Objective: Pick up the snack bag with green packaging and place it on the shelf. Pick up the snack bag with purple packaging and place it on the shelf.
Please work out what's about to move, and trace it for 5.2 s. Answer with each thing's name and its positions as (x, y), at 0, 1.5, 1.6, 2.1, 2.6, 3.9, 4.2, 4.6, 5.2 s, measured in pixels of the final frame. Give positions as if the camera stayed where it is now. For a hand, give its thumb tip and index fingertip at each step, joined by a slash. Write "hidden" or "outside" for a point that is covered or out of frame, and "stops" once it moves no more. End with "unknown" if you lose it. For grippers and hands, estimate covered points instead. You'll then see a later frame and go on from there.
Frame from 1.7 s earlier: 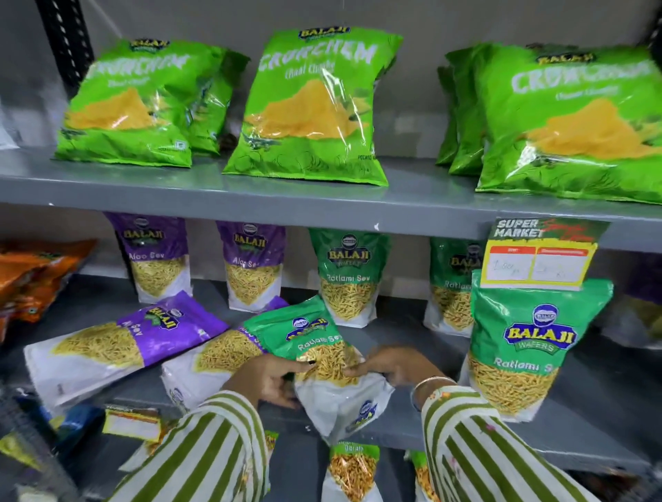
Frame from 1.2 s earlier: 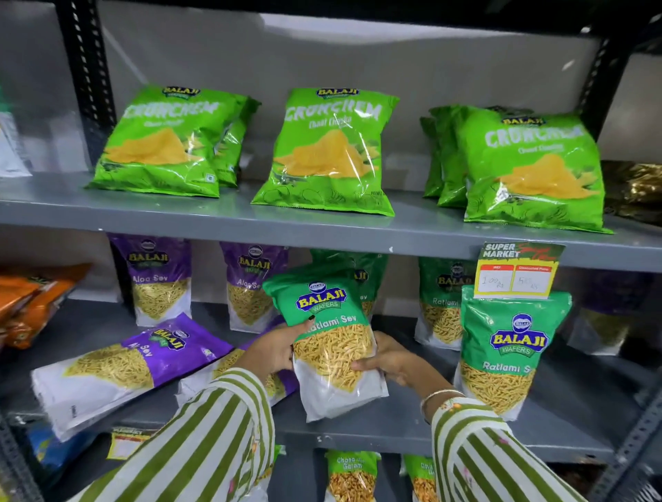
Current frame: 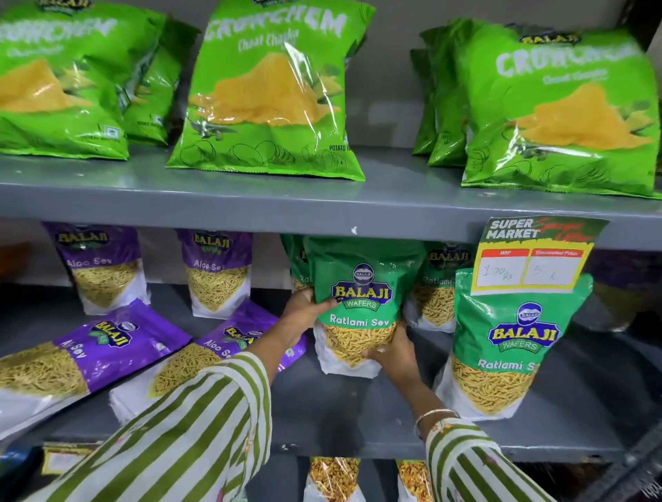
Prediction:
purple Balaji Aloo Sev bag: (205, 362) (211, 324) (210, 322) (237, 307) (229, 304) stops
purple Balaji Aloo Sev bag: (72, 364) (72, 364) (72, 364) (72, 364) (59, 360) (46, 316) (65, 309) (98, 307) (69, 308)
left hand: (337, 304)/(332, 296) (177, 389)/(180, 355) (181, 383)/(177, 351) (220, 354)/(214, 315) (148, 348)/(142, 319) (0, 403)/(32, 357) (32, 382)/(41, 339) (61, 370)/(77, 337) (32, 381)/(38, 353)
right hand: (365, 357)/(384, 324) (208, 388)/(233, 344) (212, 384)/(237, 340) (246, 359)/(278, 312) (255, 364)/(273, 357) outside/(84, 339) (14, 378)/(104, 320) (84, 366)/(135, 322) (47, 383)/(103, 350)

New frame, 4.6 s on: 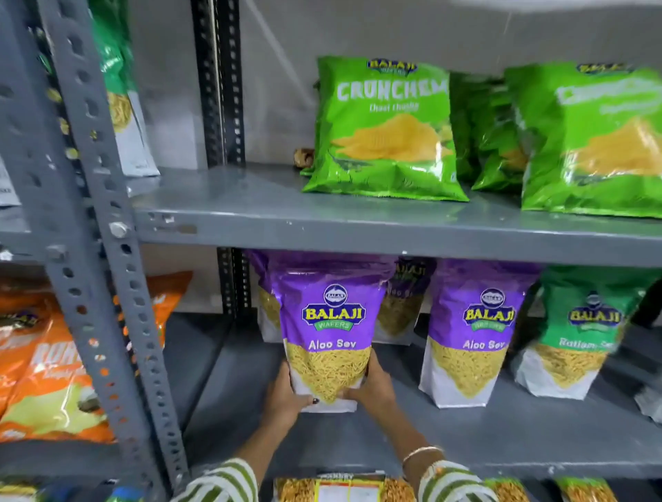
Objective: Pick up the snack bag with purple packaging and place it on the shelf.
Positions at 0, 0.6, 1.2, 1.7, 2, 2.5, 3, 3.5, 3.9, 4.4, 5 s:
purple Balaji Aloo Sev bag: (476, 333) (476, 333) (476, 333) (476, 333) (476, 333) (479, 331) (460, 337) (444, 352) (439, 354) (425, 348) (417, 353)
purple Balaji Aloo Sev bag: (329, 335) (309, 336) (278, 354) (285, 344) (279, 344) (260, 349) stops
left hand: (320, 399)/(303, 366) (291, 412)/(280, 383) (260, 433)/(248, 397) (259, 433)/(249, 397) (254, 431)/(241, 398) (377, 434)/(342, 395) (451, 410)/(417, 390) (440, 421)/(386, 380) (448, 421)/(388, 380) (423, 418)/(379, 382) (526, 450)/(487, 405)
right hand: (336, 395)/(356, 349) (310, 414)/(329, 379) (254, 263)/(267, 257) (298, 371)/(336, 335) (281, 419)/(304, 379) (457, 410)/(482, 401) (462, 403)/(467, 368) (462, 295)/(486, 283) (449, 267)/(460, 264) (434, 427)/(443, 391) (569, 394)/(602, 381)

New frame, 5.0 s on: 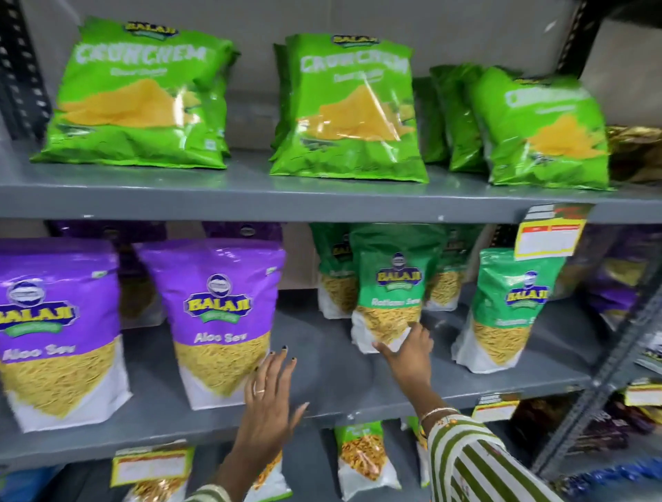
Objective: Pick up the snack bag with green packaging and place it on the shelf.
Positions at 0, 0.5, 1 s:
green Balaji Ratlami Sev bag: (393, 288) (385, 293) (376, 307)
left hand: (311, 398)/(292, 363) (382, 348)/(355, 327) (371, 367)/(349, 346)
right hand: (372, 346)/(407, 332) (390, 342)/(397, 327) (380, 248)/(394, 251)

